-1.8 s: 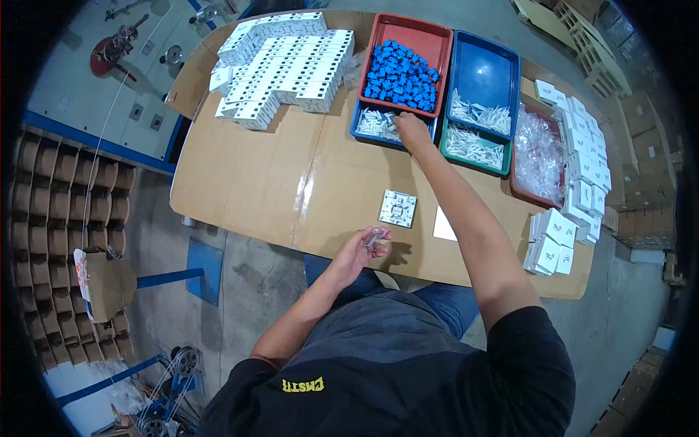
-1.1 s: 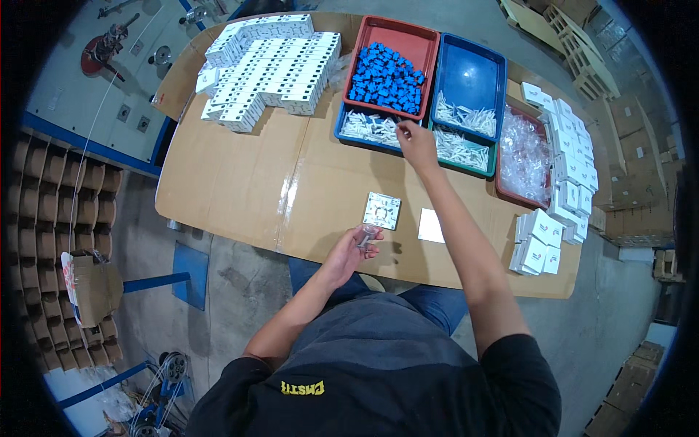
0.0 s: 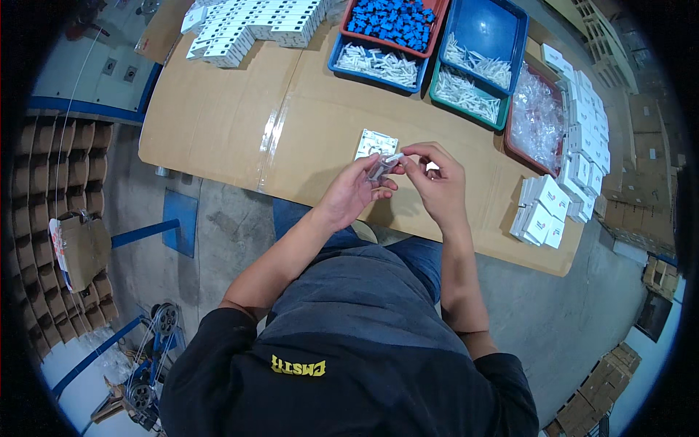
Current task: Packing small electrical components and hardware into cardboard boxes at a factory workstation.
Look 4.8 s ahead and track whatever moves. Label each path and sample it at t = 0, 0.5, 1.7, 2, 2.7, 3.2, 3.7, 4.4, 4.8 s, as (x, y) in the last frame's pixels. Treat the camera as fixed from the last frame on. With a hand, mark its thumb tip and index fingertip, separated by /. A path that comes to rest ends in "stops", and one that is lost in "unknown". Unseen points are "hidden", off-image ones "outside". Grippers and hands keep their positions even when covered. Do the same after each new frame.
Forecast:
small clear plastic bag: (381, 168) (377, 178) (360, 179) (363, 173) (390, 175) (404, 171) (399, 175) (400, 181) (400, 182)
small screw with white sleeve: hidden hidden hidden (469, 58) (472, 119) (465, 142) (418, 166) hidden hidden
left hand: (371, 155)/(396, 159) (374, 156)/(399, 168) (350, 164)/(373, 170) (354, 158)/(375, 164) (384, 160)/(404, 164) (395, 155)/(419, 161) (393, 158)/(416, 166) (387, 148)/(416, 165) (391, 153)/(416, 169)
right hand: (406, 160)/(405, 151) (395, 176)/(392, 172) (471, 67)/(470, 67) (470, 66)/(471, 67) (481, 118)/(474, 111) (471, 150)/(466, 138) (422, 167)/(421, 164) (414, 181)/(414, 178) (409, 173)/(411, 169)

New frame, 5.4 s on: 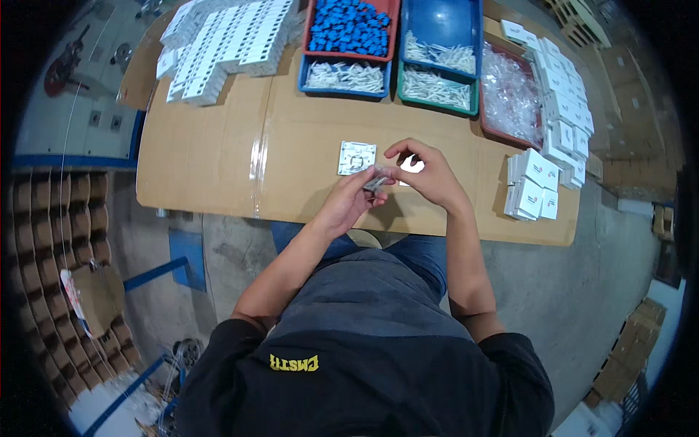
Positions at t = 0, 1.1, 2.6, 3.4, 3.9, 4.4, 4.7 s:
small clear plastic bag: (377, 180) (359, 182) (382, 172) (375, 177) (381, 179) (378, 184) (378, 176)
thin screw with white sleeve: hidden hidden (413, 152) (391, 168) hidden hidden hidden
left hand: (369, 168)/(386, 176) (348, 171)/(366, 174) (367, 163)/(390, 162) (363, 166)/(384, 167) (371, 170)/(388, 176) (372, 177)/(378, 173) (370, 174)/(373, 172)
right hand: (390, 167)/(392, 159) (448, 86)/(447, 84) (426, 150)/(433, 140) (392, 167)/(395, 161) (390, 181)/(392, 175) (394, 184)/(396, 179) (391, 177)/(388, 162)

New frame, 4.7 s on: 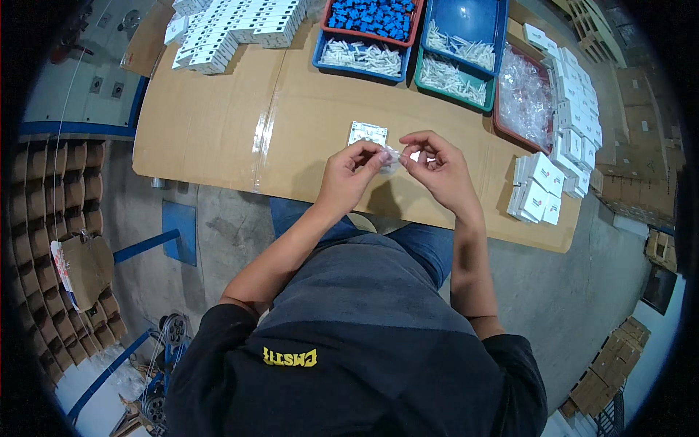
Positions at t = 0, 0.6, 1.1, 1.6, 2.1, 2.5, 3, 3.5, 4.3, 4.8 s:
small clear plastic bag: (390, 160) (385, 160) (385, 163) (385, 167) (385, 169) (383, 172) (385, 170) (384, 174) (373, 182) (366, 148)
left hand: (382, 156)/(384, 154) (378, 153)/(381, 148) (377, 155)/(380, 150) (379, 157)/(382, 152) (379, 158)/(381, 150) (380, 158)/(381, 152) (382, 160)/(384, 153) (381, 160)/(382, 157) (362, 173)/(370, 181) (360, 151)/(361, 144)
right hand: (403, 161)/(402, 146) (398, 161)/(398, 155) (398, 160)/(397, 156) (396, 161)/(396, 156) (393, 161)/(393, 156) (391, 161)/(392, 158) (392, 161)/(392, 159) (390, 163)/(391, 161) (387, 175)/(381, 174) (377, 150)/(375, 145)

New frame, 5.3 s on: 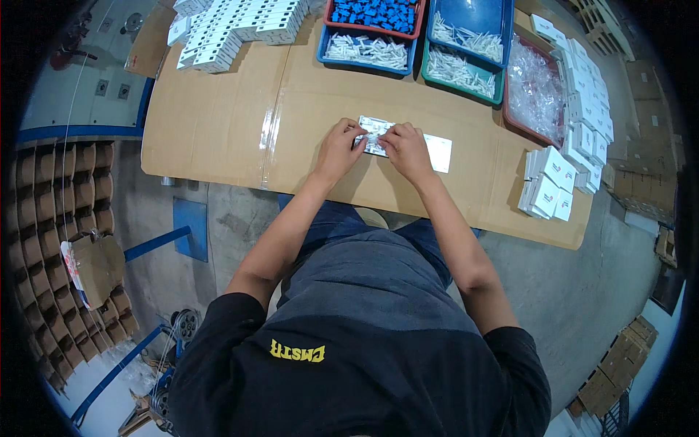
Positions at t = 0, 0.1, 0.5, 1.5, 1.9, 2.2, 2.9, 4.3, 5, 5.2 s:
left hand: (364, 141)/(364, 135) (363, 140)/(363, 136) (367, 154)/(364, 144) (374, 166)/(362, 125) (377, 165)/(363, 123) (378, 163)/(360, 116) (377, 163)/(361, 124) stops
right hand: (384, 144)/(383, 140) (385, 145)/(383, 142) (386, 148)/(387, 145) (394, 153)/(395, 145) (400, 154)/(399, 144) (396, 159)/(399, 142) (395, 162)/(399, 144) (403, 101)/(406, 88) (390, 1)/outside outside

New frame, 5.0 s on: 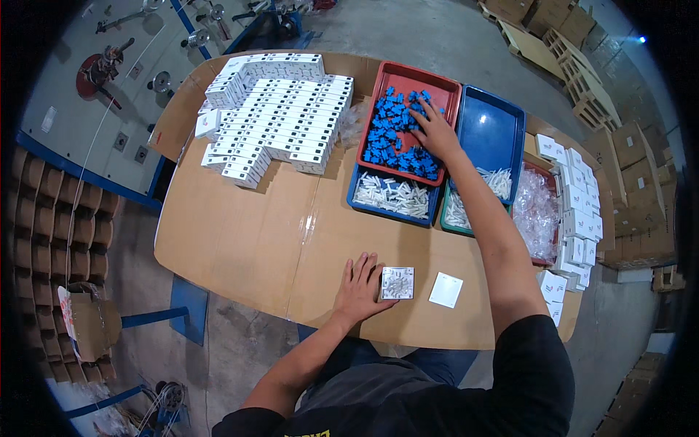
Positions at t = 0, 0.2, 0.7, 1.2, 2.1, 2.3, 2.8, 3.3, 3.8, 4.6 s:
blue keystone connector: hidden hidden (433, 114) (440, 169) (468, 244) (461, 260) (439, 261) (408, 271) (409, 266) (385, 269)
right hand: (413, 133)/(409, 108) (417, 127)/(414, 113) (426, 116)/(430, 107) (449, 165)/(445, 158) (477, 249)/(475, 240) (463, 266)/(462, 241) (448, 265)/(439, 249) (406, 281)/(413, 259) (417, 271)/(407, 256) (390, 277)/(390, 267)

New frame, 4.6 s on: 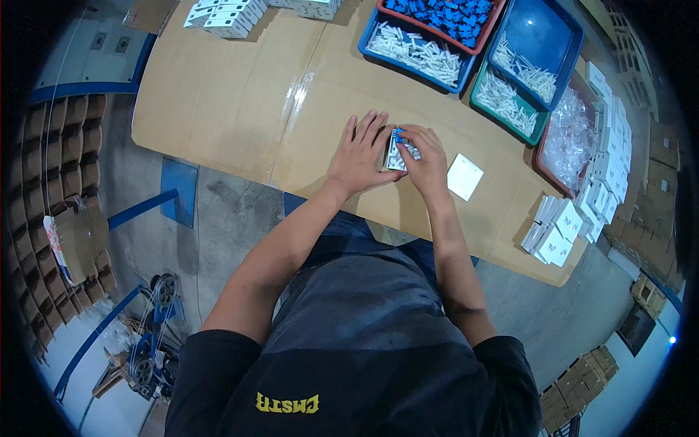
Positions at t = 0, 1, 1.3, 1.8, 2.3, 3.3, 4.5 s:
small clear plastic bag: (398, 157) (398, 157) (398, 157) (398, 157) (407, 165) (403, 178) hidden
white square socket box base: (402, 152) (402, 152) (402, 152) (402, 152) (408, 165) (405, 180) (404, 184)
blue keystone connector: (398, 135) (397, 135) (397, 135) (397, 135) (408, 146) (422, 193) hidden
white square cover plate: (464, 177) (464, 177) (464, 177) (467, 171) (494, 193) (479, 192) (426, 210)
left hand: (402, 173)/(391, 126) (399, 172)/(391, 125) (401, 171)/(390, 125) (402, 169)/(391, 124) (400, 167)/(406, 143) (387, 149)/(430, 162) (392, 152)/(425, 146)
right hand: (401, 146)/(403, 134) (402, 154)/(399, 138) (433, 162)/(445, 143) (456, 164)/(479, 163) (490, 185)/(495, 173) (502, 181)/(483, 152) (398, 196)/(419, 165)

